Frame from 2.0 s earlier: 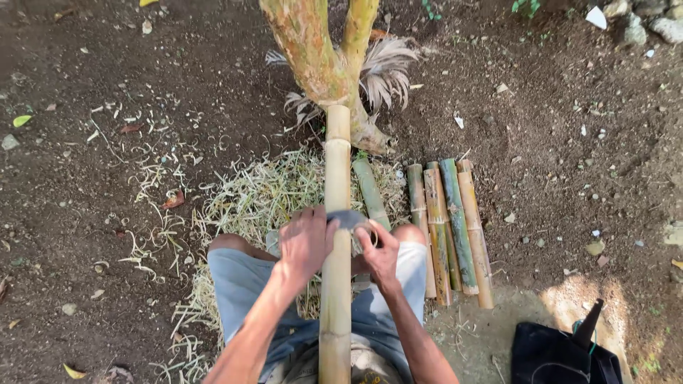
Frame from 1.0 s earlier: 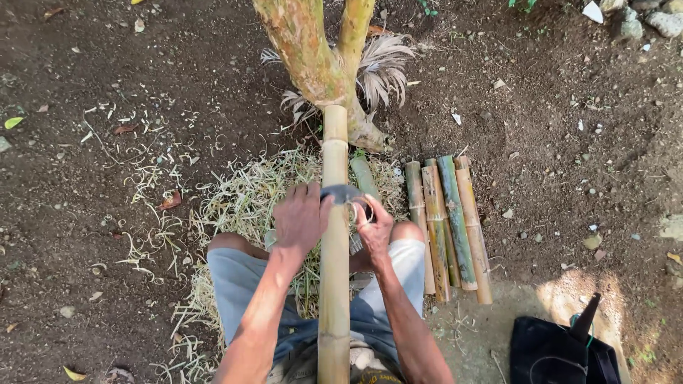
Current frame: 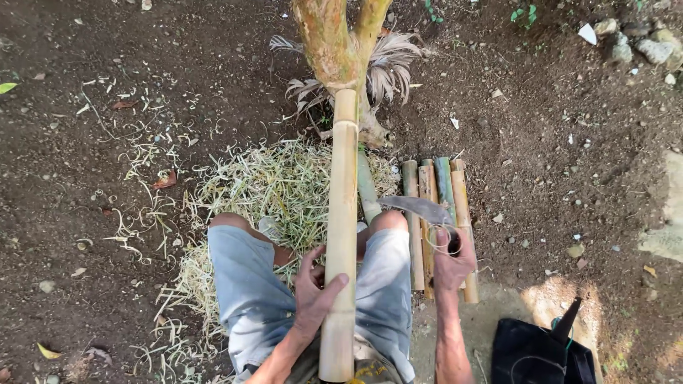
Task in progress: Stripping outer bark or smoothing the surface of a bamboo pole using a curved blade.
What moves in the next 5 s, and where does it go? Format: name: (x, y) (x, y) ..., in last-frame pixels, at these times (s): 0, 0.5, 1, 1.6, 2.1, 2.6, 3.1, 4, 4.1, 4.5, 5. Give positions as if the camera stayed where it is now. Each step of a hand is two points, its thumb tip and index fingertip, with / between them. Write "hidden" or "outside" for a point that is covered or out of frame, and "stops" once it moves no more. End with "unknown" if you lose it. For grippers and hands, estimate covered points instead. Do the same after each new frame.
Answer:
curved metal blade: (423, 208) (454, 202) (350, 166) (340, 121) (340, 170) (341, 168) (345, 122) (344, 211) (344, 217) (349, 136) (351, 153)
left hand: (344, 277)/(327, 247) (339, 279)/(328, 255) (320, 186)/(304, 168) (321, 130)/(315, 126) (318, 178)/(310, 169) (324, 173)/(313, 180) (330, 129)/(315, 130) (325, 218)/(310, 216) (323, 224)/(309, 226) (331, 136)/(319, 143) (333, 155)/(320, 153)
right hand: (440, 231)/(445, 227) (469, 224)/(481, 221) (372, 178)/(391, 189) (348, 130)/(366, 125) (348, 177)/(363, 175) (351, 176)/(368, 177) (351, 130)/(369, 127) (355, 220)/(372, 214) (353, 224)/(370, 216) (356, 143)/(375, 145) (359, 165)/(375, 165)

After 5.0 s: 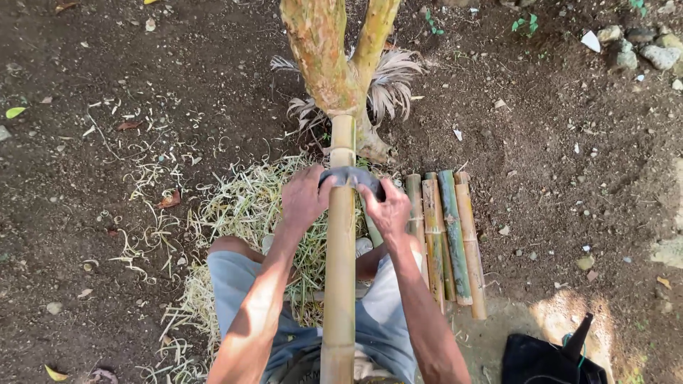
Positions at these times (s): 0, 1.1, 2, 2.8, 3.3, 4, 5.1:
curved metal blade: (352, 176) (354, 152) (353, 247) (357, 159) (358, 185) (363, 261) (343, 211)
left hand: (333, 179)/(321, 177) (338, 150)/(325, 145) (332, 254)/(319, 255) (344, 158)/(330, 151) (341, 185)/(328, 180) (349, 302)/(322, 267) (314, 231)/(302, 211)
right hand: (360, 188)/(377, 186) (358, 162)/(376, 170) (359, 255)/(375, 249) (363, 169)/(374, 176) (363, 195)/(376, 200) (382, 270)/(387, 270) (360, 219)/(382, 217)

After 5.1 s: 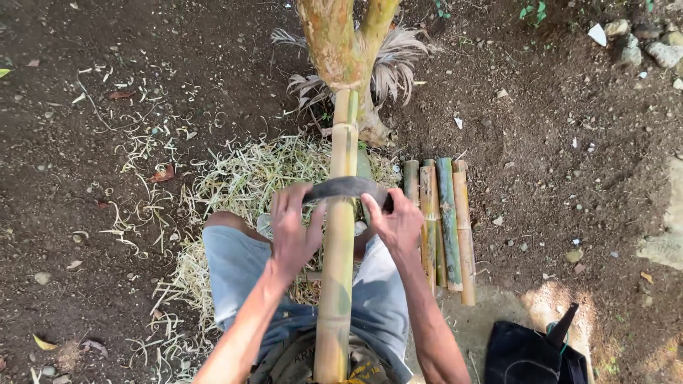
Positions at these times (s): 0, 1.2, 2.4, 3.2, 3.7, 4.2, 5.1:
curved metal blade: (349, 187) (345, 199) (351, 142) (349, 213) (358, 126) (357, 172) (356, 132)
left hand: (321, 204)/(309, 184) (324, 210)/(315, 205) (333, 148)/(321, 152) (327, 220)/(313, 221) (339, 131)/(328, 131) (338, 179)/(327, 172) (340, 135)/(327, 134)
right hand: (365, 196)/(387, 196) (355, 207)/(382, 209) (361, 153)/(381, 153) (357, 222)/(375, 218) (367, 138)/(386, 141) (366, 183)/(386, 186) (364, 143)/(382, 151)

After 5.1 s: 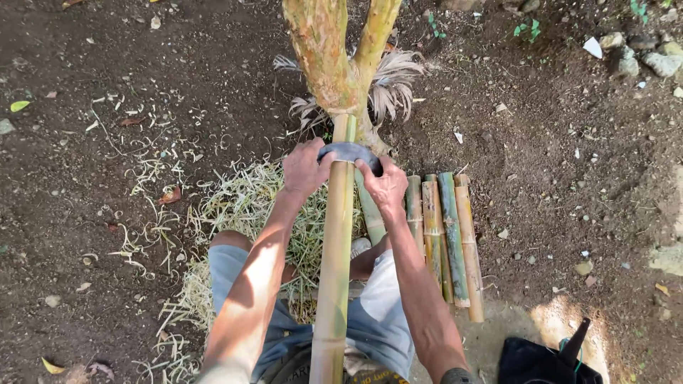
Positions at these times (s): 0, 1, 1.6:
curved metal blade: (349, 151) (347, 180) (351, 159)
left hand: (333, 155)/(321, 154) (332, 184)/(318, 183) (335, 161)/(322, 158)
right hand: (357, 162)/(376, 169) (357, 191)/(374, 197) (358, 170)/(376, 176)

